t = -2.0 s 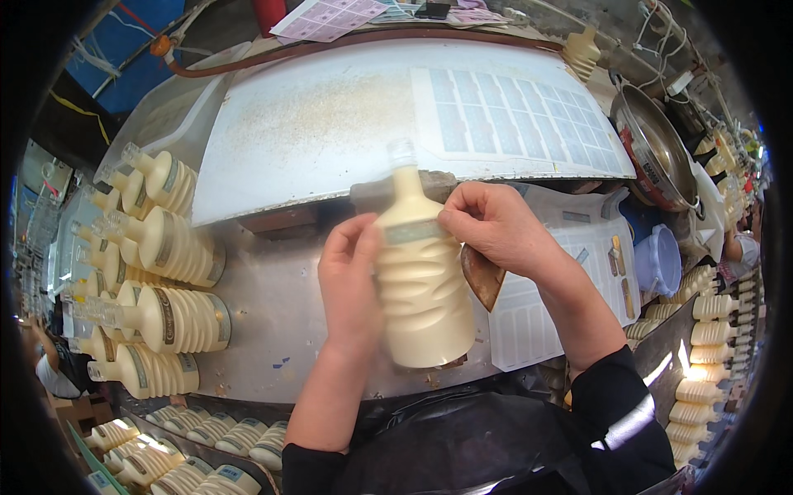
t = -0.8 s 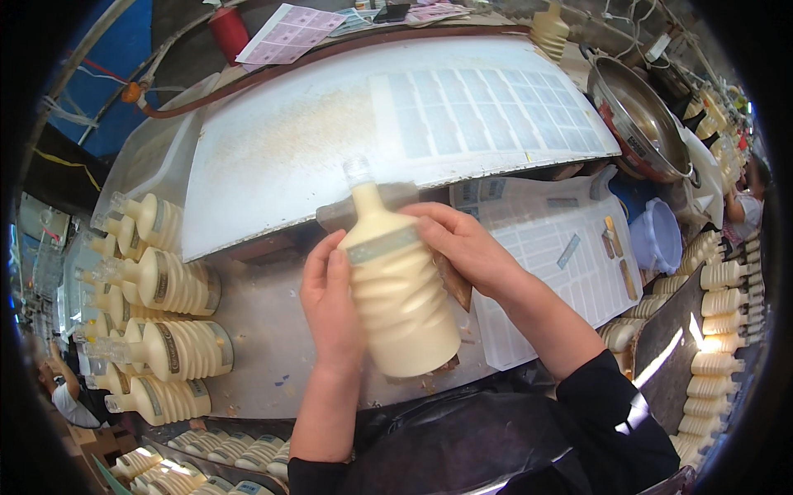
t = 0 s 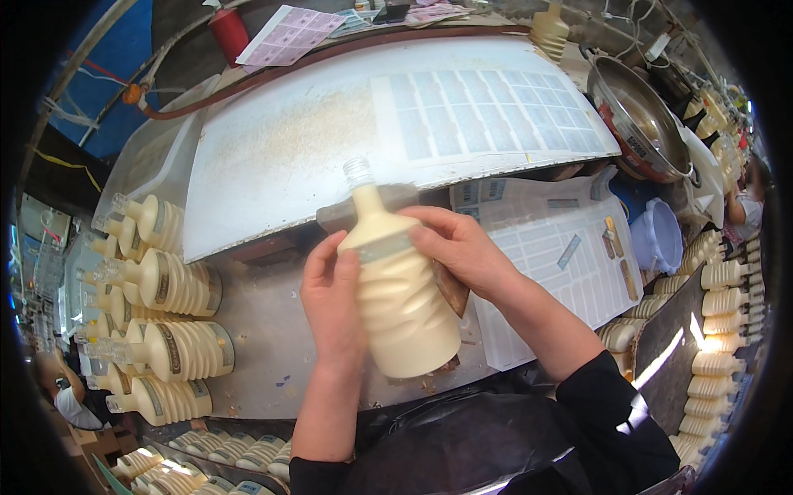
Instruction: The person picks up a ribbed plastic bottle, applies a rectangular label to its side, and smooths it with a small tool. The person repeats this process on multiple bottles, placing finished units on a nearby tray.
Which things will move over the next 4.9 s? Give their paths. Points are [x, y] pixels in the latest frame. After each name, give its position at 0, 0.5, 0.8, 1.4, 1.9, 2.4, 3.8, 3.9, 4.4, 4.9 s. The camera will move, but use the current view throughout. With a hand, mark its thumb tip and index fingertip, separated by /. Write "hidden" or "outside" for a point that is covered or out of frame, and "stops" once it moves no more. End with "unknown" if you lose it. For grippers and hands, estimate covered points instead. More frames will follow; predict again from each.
brown scraper card: [454, 291] [456, 325] [448, 336] [462, 312] [458, 282] [456, 288] [446, 220] [411, 190] stops
left hand: [348, 252]/[342, 234] [376, 283]/[349, 238] [375, 286]/[349, 240] [398, 286]/[347, 244] [355, 252]/[351, 237] [338, 256]/[340, 239] [332, 253]/[340, 239] [330, 251]/[339, 236] [351, 256]/[345, 237] [358, 262]/[349, 235]
right hand: [410, 229]/[396, 221] [436, 255]/[417, 224] [438, 265]/[423, 228] [442, 252]/[426, 227] [420, 221]/[412, 219] [422, 224]/[412, 227] [445, 191]/[427, 184] [420, 180]/[414, 164] [424, 186]/[429, 156] [427, 187]/[426, 156]

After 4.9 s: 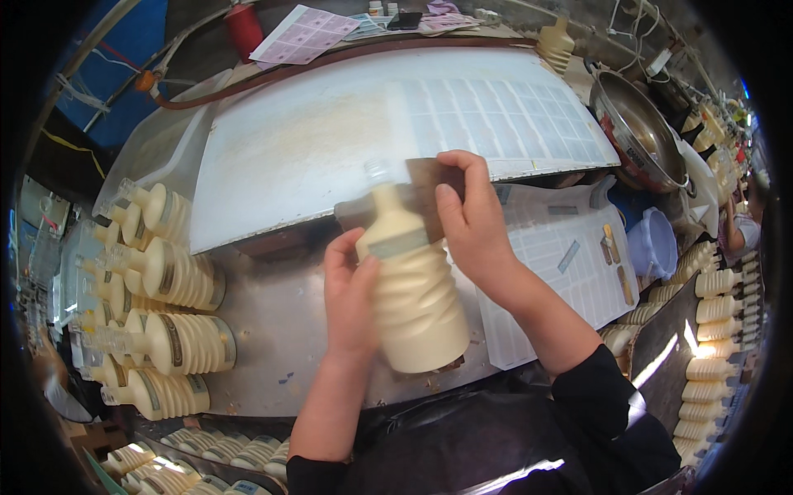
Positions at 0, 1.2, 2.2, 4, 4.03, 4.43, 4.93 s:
cream ribbed bottle: [411, 283] [415, 283] [413, 288] [415, 246] [415, 245] [415, 283] [411, 274]
brown scraper card: [430, 188] [452, 199] [460, 291] hidden hidden [419, 230] [459, 241]
long grey-green strip label: [398, 244] [405, 240] [402, 246] [411, 234] [411, 234] [404, 237] [395, 240]
left hand: [372, 258]/[364, 231] [362, 244]/[372, 230] [386, 240]/[368, 224] [425, 292]/[393, 268] [428, 292]/[394, 266] [440, 301]/[380, 243] [429, 301]/[351, 251]
right hand: [442, 188]/[442, 159] [467, 194]/[470, 164] [417, 229]/[408, 226] [375, 306]/[368, 301] [376, 306]/[368, 299] [428, 229]/[435, 205] [455, 246]/[457, 230]

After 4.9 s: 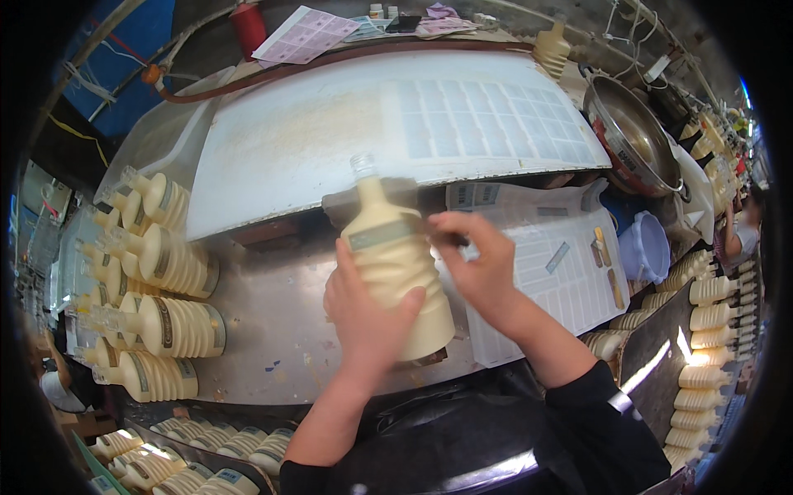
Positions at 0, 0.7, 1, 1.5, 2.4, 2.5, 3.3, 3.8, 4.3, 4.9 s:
cream ribbed bottle: [396, 266] [406, 248] [402, 270] [383, 258] [386, 267] [386, 269] [385, 264] [382, 263] [393, 265] [393, 275]
brown scraper card: [444, 235] [427, 227] [418, 222] [418, 276] hidden hidden hidden hidden hidden [475, 396]
blue barcode label: hidden hidden hidden hidden [492, 293] [494, 316] [500, 350] [420, 311] [410, 330] [438, 330]
long grey-green strip label: [382, 233] [387, 229] [380, 228] [370, 228] [367, 226] [370, 223] [367, 217] [367, 216] [381, 218] [381, 225]
left hand: [414, 294]/[339, 242] [406, 271]/[367, 252] [419, 290]/[365, 233] [399, 290]/[335, 239] [396, 322]/[336, 279] [397, 326]/[337, 284] [379, 337]/[346, 300] [374, 341]/[350, 305] [364, 330]/[361, 302] [359, 341]/[353, 301]
right hand: [439, 240]/[442, 224] [338, 298]/[336, 286] [428, 225]/[431, 198] [414, 221]/[415, 216] [497, 324]/[501, 307] [495, 348]/[500, 323] [512, 360]/[509, 354] [437, 340]/[442, 333] [405, 374]/[416, 358] [449, 352]/[449, 351]

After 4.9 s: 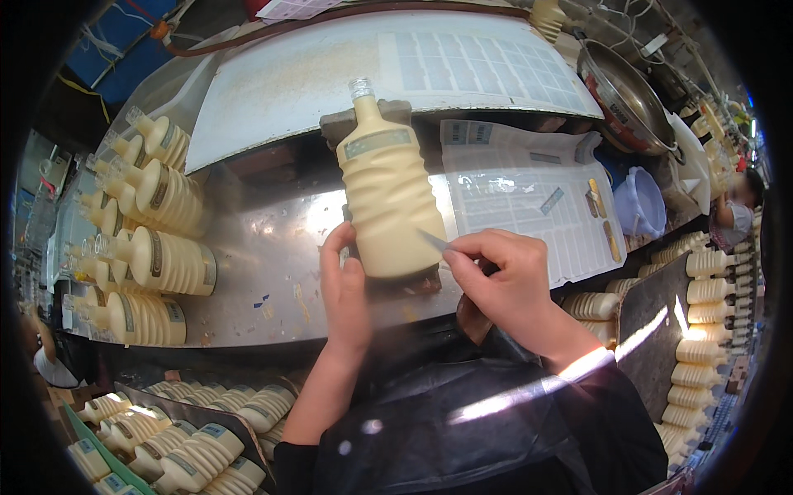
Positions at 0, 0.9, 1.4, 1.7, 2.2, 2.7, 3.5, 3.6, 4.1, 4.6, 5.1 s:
brown scraper card: [473, 316] [455, 295] [458, 300] [458, 300] [465, 293] [460, 298] [458, 297] [457, 297] [454, 222] stops
blue barcode label: [432, 240] [405, 252] [402, 252] [402, 252] [402, 251] [405, 252] [405, 249] [405, 249] [406, 251] stops
left hand: [351, 256]/[347, 223] [389, 244]/[354, 219] [389, 260]/[352, 221] [387, 261]/[351, 221] [383, 257]/[351, 220] [392, 257]/[356, 219] [402, 259]/[356, 221] [402, 259]/[356, 221] [408, 262]/[356, 220] [365, 249]/[349, 220] [383, 236]/[347, 209]
right hand: [445, 264]/[445, 264] [416, 245]/[435, 215] [418, 255]/[429, 218] [416, 255]/[431, 219] [424, 242]/[426, 216] [419, 250]/[428, 214] [418, 252]/[429, 212] [418, 251]/[429, 212] [456, 206]/[445, 197] [428, 289]/[412, 278] [455, 229]/[463, 197]

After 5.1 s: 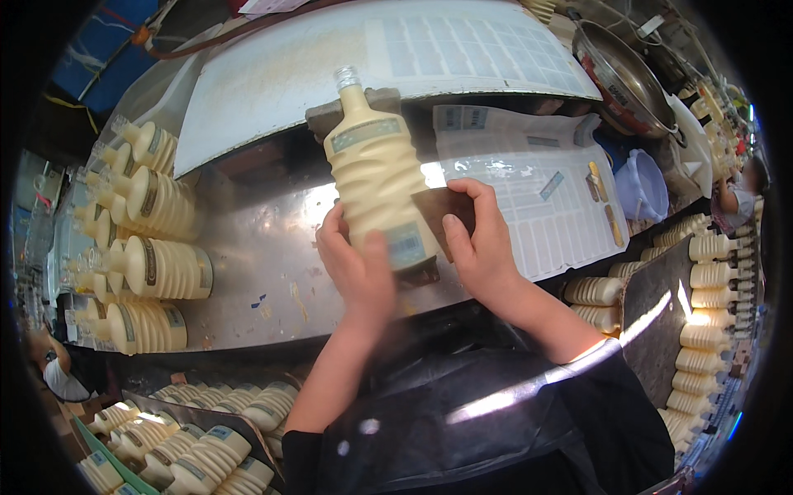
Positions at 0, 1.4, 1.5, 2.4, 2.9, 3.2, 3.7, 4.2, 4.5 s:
brown scraper card: [444, 213] [393, 231] [419, 217] [393, 238] [417, 242] [430, 234] [450, 212] [403, 243] [407, 202]
left hand: [376, 231]/[338, 205] [391, 248]/[343, 215] [395, 250]/[344, 214] [348, 246]/[344, 221] [357, 251]/[347, 224] [399, 255]/[343, 220] [389, 228]/[338, 197] [374, 230]/[339, 200] [355, 233]/[343, 204]
right hand: [450, 220]/[457, 186] [410, 242]/[400, 213] [427, 228]/[427, 199] [400, 290]/[393, 277] [413, 260]/[406, 243] [433, 235]/[444, 210] [444, 218]/[455, 194] [433, 256]/[419, 246] [408, 291]/[394, 279]

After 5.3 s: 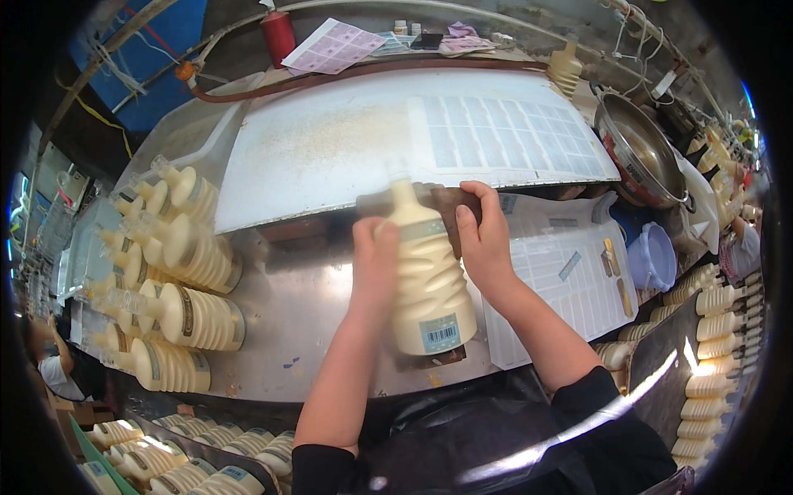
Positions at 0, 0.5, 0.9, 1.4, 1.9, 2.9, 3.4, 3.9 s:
cream ribbed bottle: [425, 270] [420, 268] [399, 260] [397, 260] [400, 261] [300, 332] [313, 310] [313, 254]
brown scraper card: [454, 208] [462, 215] [443, 263] [409, 338] [433, 369] [436, 299] [422, 288] [392, 283]
long grey-green strip label: [421, 230] [414, 230] [405, 276] [416, 289] [395, 303] hidden hidden hidden
left hand: [386, 225]/[385, 223] [370, 222]/[391, 212] [377, 232]/[382, 224] [378, 264]/[368, 253] [361, 270]/[351, 264] [238, 363]/[221, 370] [250, 352]/[225, 362] [263, 322]/[226, 307]
right hand: [462, 206]/[464, 184] [461, 227]/[461, 208] [408, 351]/[392, 336] [435, 348]/[425, 350] [438, 369]/[429, 366] [439, 300]/[430, 275] [423, 288]/[411, 265] [392, 281]/[380, 258]

